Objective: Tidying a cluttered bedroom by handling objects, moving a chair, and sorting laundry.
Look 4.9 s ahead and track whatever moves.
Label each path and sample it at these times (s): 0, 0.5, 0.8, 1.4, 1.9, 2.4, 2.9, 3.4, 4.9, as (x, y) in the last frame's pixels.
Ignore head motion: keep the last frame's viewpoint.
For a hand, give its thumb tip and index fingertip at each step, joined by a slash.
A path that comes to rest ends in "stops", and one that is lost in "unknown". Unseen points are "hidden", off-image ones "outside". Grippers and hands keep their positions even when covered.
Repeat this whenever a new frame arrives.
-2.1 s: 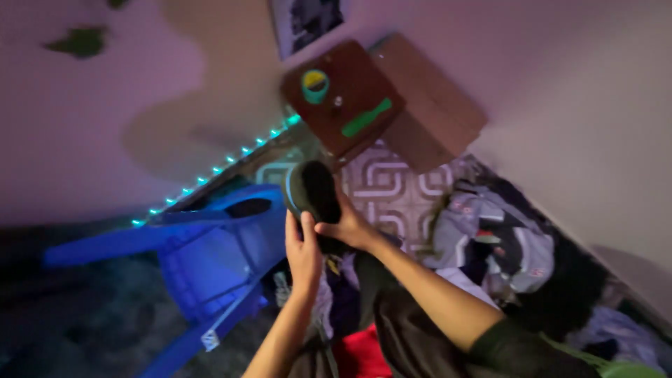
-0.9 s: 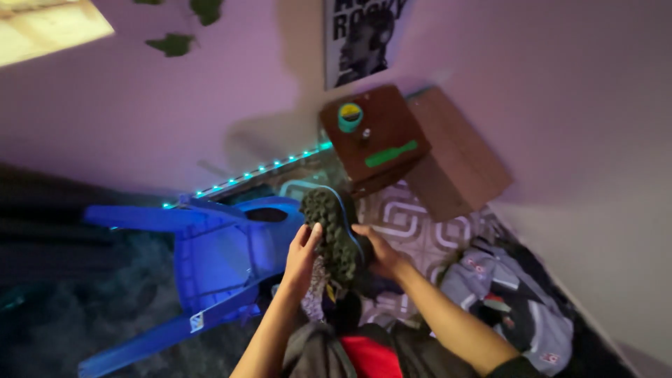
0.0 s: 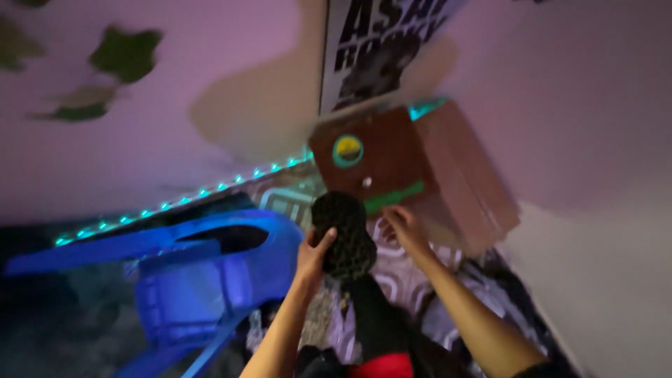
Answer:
black hair sponge brush: (343, 235) (341, 201) (343, 216) (327, 205) (331, 182) (334, 170) stops
teal jar with yellow label: (348, 150) (348, 150) (348, 150) (346, 152) (363, 148) (375, 143) (367, 145) stops
left hand: (332, 233)/(320, 228) (337, 191)/(329, 185) (339, 215)/(331, 207) (326, 201)/(309, 198) (332, 176)/(312, 176) (337, 164)/(314, 163) (347, 178)/(319, 172) (351, 181)/(325, 174) (356, 193)/(342, 166)
right hand: (387, 215)/(382, 213) (368, 160)/(369, 153) (372, 180)/(375, 170) (342, 168)/(348, 132) (364, 162)/(362, 131) (371, 152)/(380, 129) (360, 193)/(365, 174) (369, 189)/(371, 175) (381, 156)/(380, 149)

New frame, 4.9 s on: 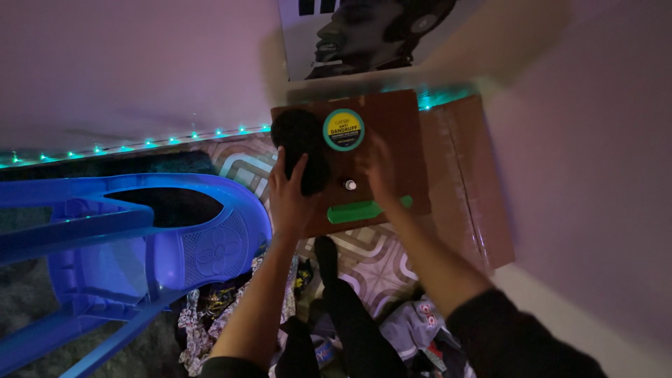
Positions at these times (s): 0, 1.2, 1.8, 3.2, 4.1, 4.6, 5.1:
small bottle with silver cap: (351, 185) (351, 170) stops
blue plastic chair: (116, 262) (116, 262) (116, 262) (109, 271) (96, 332) (162, 375) (104, 375)
left hand: (319, 195)/(305, 155) (324, 201)/(304, 169) (230, 312)/(230, 292) outside outside outside outside
right hand: (367, 149)/(369, 138) (341, 184)/(350, 163) (258, 291)/(250, 287) outside outside outside outside

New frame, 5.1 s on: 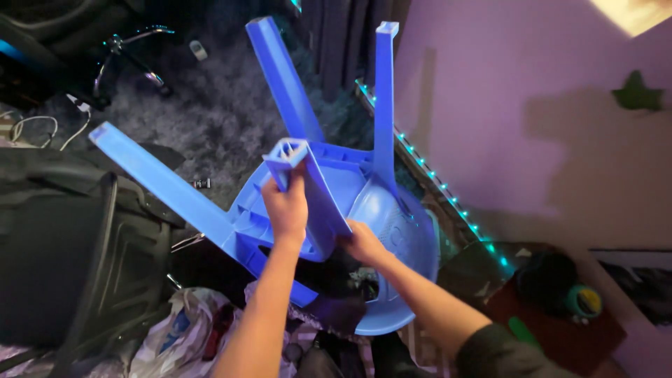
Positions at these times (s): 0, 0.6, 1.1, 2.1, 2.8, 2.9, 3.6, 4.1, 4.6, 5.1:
blue plastic chair: (315, 215) (322, 259) (318, 271) (284, 242) (264, 218) (266, 215) (297, 172) (310, 176) (318, 184) (279, 130)
left hand: (298, 165)/(304, 173) (384, 322)/(359, 330) (355, 287)/(342, 287) (216, 289)/(222, 287) (161, 236)/(120, 236) (153, 239)/(119, 242) (166, 90)/(146, 94) (218, 116)/(193, 105) (230, 164)/(200, 168) (179, 102)/(127, 104)
right hand: (336, 236)/(330, 216) (312, 206)/(324, 205) (332, 212)/(326, 209) (266, 288)/(272, 270) (290, 161)/(305, 143) (288, 150)/(303, 132) (334, 29)/(354, 37) (306, 42)/(323, 32) (311, 55)/(329, 42) outside

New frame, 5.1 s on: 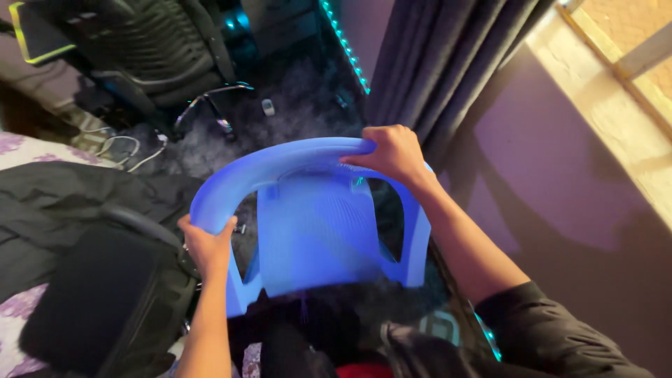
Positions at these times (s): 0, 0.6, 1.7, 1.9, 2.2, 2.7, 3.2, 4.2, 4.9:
blue plastic chair: (317, 226) (272, 197) (273, 129) (274, 130) (275, 127) (264, 124) (271, 128) (272, 132) (271, 126)
left hand: (236, 220)/(194, 216) (217, 157)/(191, 145) (309, 149)/(305, 162) (313, 159)/(306, 164) (277, 166)/(249, 168) (250, 147)/(240, 161) (236, 168)/(224, 179) (273, 163)/(260, 172) (241, 168)/(211, 178)
right hand: (344, 162)/(375, 150) (305, 142)/(317, 138) (344, 112)/(347, 118) (351, 116)/(356, 120) (354, 105)/(356, 106) (341, 107)/(345, 107) (330, 139)/(349, 122) (315, 152)/(321, 143) (336, 115)/(348, 105)

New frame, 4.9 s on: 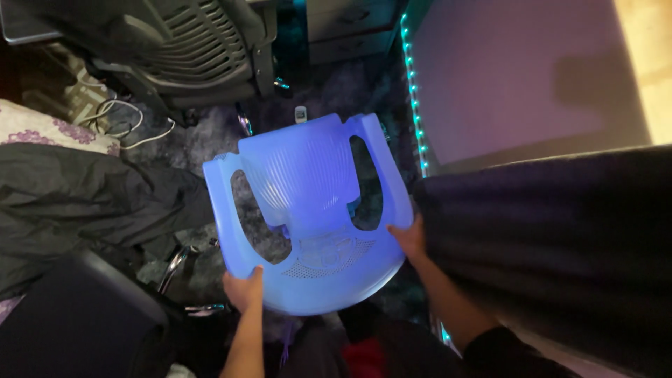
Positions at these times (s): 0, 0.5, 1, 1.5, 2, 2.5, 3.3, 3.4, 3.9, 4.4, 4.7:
blue plastic chair: (304, 181) (308, 172) (308, 159) (311, 156) (308, 155) (308, 155) (309, 154) (313, 155) (305, 152) (306, 150) (290, 153)
left hand: (260, 266)/(221, 268) (255, 256)/(243, 269) (251, 228)/(230, 239) (272, 239)/(255, 226) (209, 201)/(205, 193) (216, 188)/(212, 185) (257, 235)/(250, 227) (261, 235)/(253, 225) (248, 226)/(235, 224) (250, 209)/(232, 218) (227, 213)/(207, 226)
right hand: (388, 227)/(407, 214) (399, 219)/(404, 222) (378, 212)/(403, 192) (361, 222)/(366, 221) (283, 199)/(280, 201) (250, 177)/(250, 172) (337, 234)/(346, 222) (339, 231)/(348, 222) (346, 214)/(351, 205) (381, 213)/(393, 212) (364, 215)/(373, 218)

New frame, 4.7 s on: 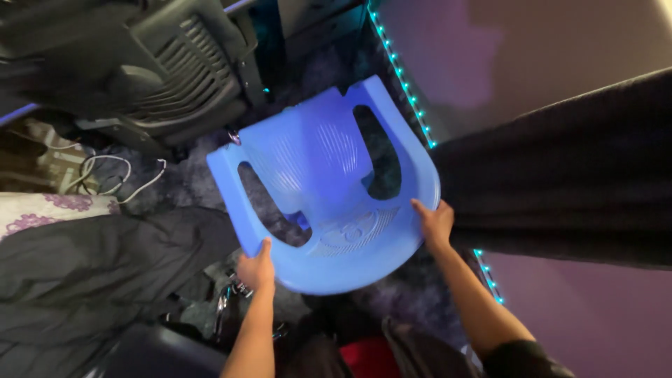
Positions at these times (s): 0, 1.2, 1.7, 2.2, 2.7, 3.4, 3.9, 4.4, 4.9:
blue plastic chair: (310, 160) (245, 196) (243, 196) (247, 195) (249, 180) (258, 168) (215, 191) stops
left hand: (269, 239)/(253, 258) (210, 307)/(186, 323) (204, 299)/(164, 316) (334, 260)/(323, 248) (352, 219)/(328, 193) (358, 196)/(334, 174) (402, 240)/(395, 232) (389, 251)/(383, 246) (372, 245)/(370, 240)
right hand: (412, 200)/(419, 200) (329, 248)/(350, 218) (306, 288)/(310, 264) (334, 254)/(330, 253) (359, 217)/(342, 196) (376, 215)/(365, 201) (407, 236)/(402, 233) (398, 242)/(395, 237) (384, 222)/(385, 206)

